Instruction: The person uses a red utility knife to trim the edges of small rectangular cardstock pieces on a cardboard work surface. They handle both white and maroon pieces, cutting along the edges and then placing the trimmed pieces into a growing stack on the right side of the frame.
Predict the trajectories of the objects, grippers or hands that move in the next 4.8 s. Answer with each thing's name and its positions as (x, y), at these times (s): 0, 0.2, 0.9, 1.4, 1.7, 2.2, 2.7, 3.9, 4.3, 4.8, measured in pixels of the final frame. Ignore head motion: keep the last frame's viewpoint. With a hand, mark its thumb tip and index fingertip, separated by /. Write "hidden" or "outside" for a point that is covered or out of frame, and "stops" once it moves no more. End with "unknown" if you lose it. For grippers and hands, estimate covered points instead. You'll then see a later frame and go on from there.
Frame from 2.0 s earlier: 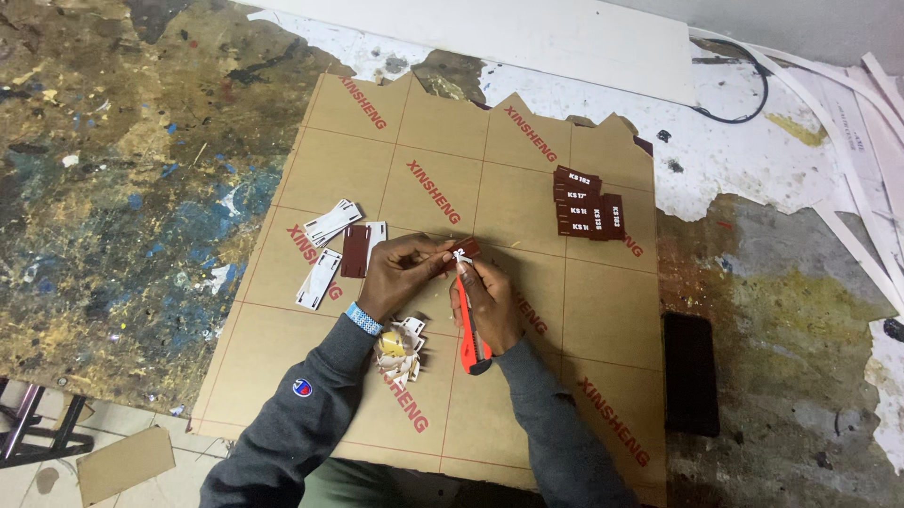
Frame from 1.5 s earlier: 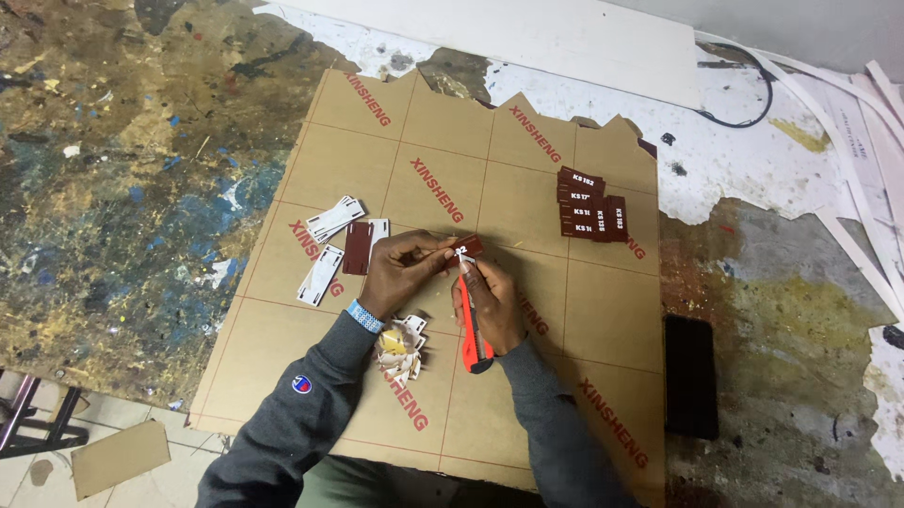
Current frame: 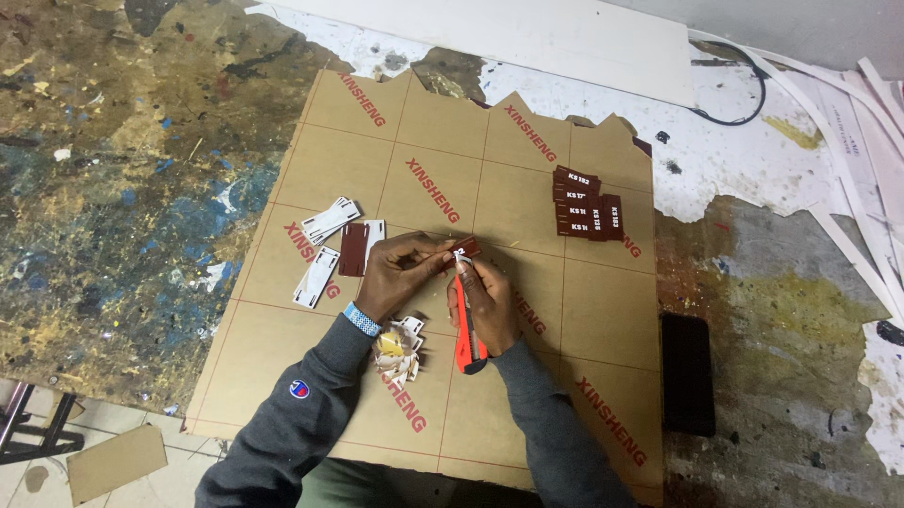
red utility knife: (468, 325) (467, 326) (467, 324) (466, 324) (466, 325) (466, 325) (466, 324) (467, 324) (458, 349) (460, 350)
maroon KS 102 tag: (456, 251) (456, 252) (457, 251) (456, 251) (457, 253) (457, 254) (456, 252) (443, 246) (432, 241) (448, 256)
left hand: (454, 256)/(451, 254) (452, 257)/(450, 254) (451, 256)/(453, 244) (452, 255)/(452, 240) (453, 257)/(453, 242) (454, 257)/(452, 244) (452, 255)/(449, 243) (441, 244)/(441, 228) (395, 213)/(433, 227) (418, 223)/(452, 240)
right hand: (462, 264)/(445, 281) (463, 262)/(448, 287) (462, 261)/(451, 293) (460, 262)/(452, 293) (461, 265)/(450, 292) (460, 265)/(451, 294) (457, 264)/(450, 293) (457, 268)/(442, 266) (419, 297)/(422, 310) (471, 256)/(470, 257)

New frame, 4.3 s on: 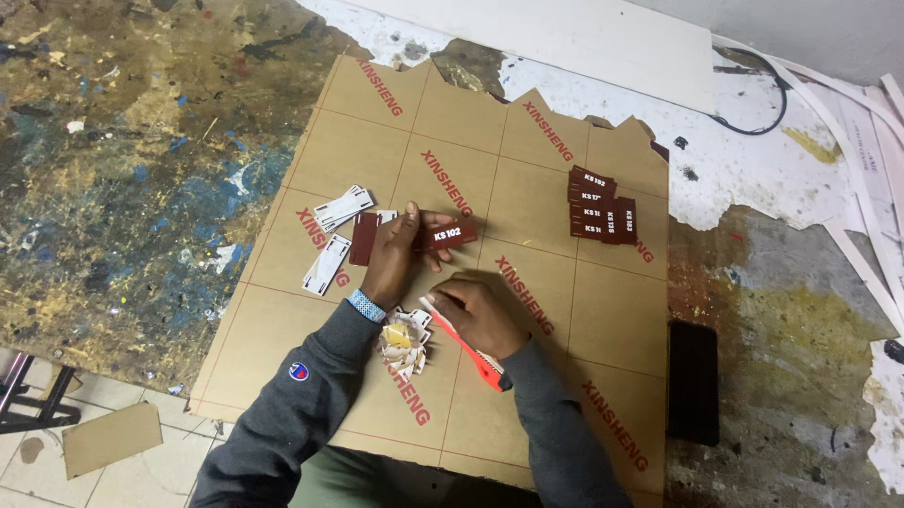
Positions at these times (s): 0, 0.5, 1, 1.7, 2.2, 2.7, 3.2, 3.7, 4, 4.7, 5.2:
maroon KS 102 tag: (446, 236) (463, 251) (484, 247) (487, 252) (481, 245) (597, 220) (604, 227) (598, 225) (600, 216) stops
left hand: (411, 205)/(447, 221) (434, 216)/(467, 236) (437, 233)/(461, 212) (471, 270)/(477, 232) (464, 260)/(469, 227) (462, 244)/(467, 233) stops
right hand: (431, 291)/(433, 304) (485, 252)/(483, 253) (502, 243)/(498, 248) (510, 237)/(499, 245) (487, 253)/(493, 234) (591, 233)/(588, 236) (590, 237)/(585, 232) (589, 242)/(578, 237) (606, 246)/(591, 243) (628, 253)/(618, 250) (623, 249)/(614, 247)

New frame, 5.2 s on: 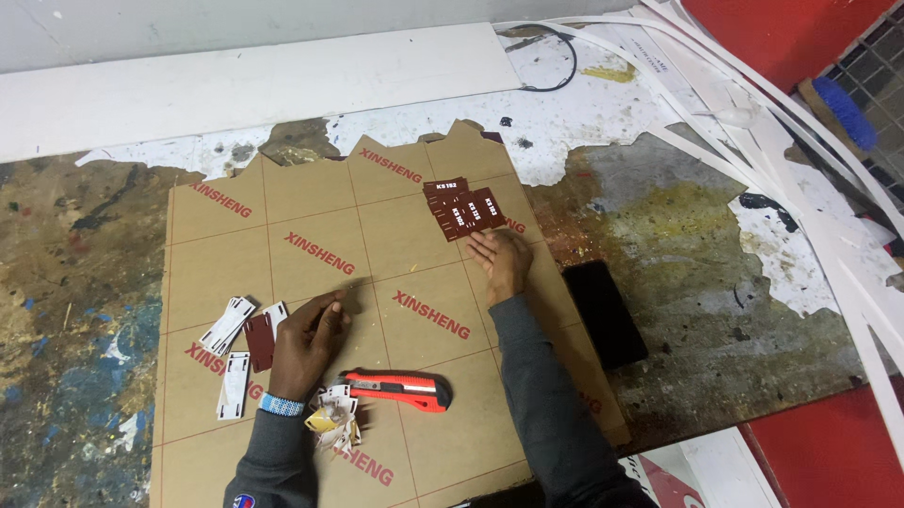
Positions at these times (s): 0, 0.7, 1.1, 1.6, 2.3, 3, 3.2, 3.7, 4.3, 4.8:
right hand: (494, 232)/(487, 234) (517, 230)/(515, 228) (509, 222)/(508, 217) (515, 222)/(511, 219) (506, 226)/(494, 225) (453, 235)/(447, 232) (452, 236)/(447, 231) (445, 240)/(438, 232) (420, 236)/(413, 220) (428, 233)/(421, 218)

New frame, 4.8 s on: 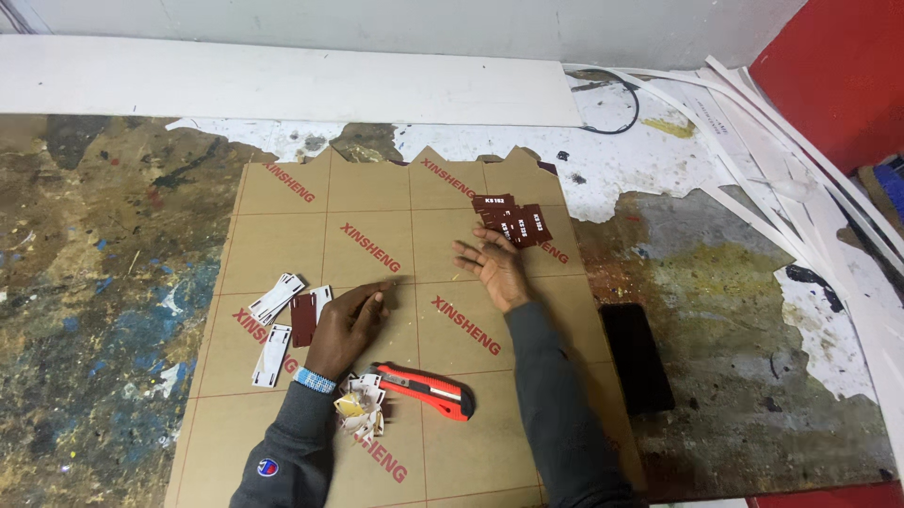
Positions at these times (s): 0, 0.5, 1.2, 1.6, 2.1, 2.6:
maroon and white tag: (302, 320) (302, 320) (301, 310) (300, 303) (300, 306) (325, 273)
left hand: (378, 297)/(390, 287) (376, 297)/(386, 291) (310, 264)/(316, 250) (326, 318)/(307, 305) (312, 320)/(293, 298) (319, 291)/(322, 259)
right hand: (478, 245)/(474, 230) (489, 249)/(484, 235) (494, 247)/(489, 240) (487, 247)/(480, 242) (469, 253)/(463, 246) (424, 292)/(420, 292)

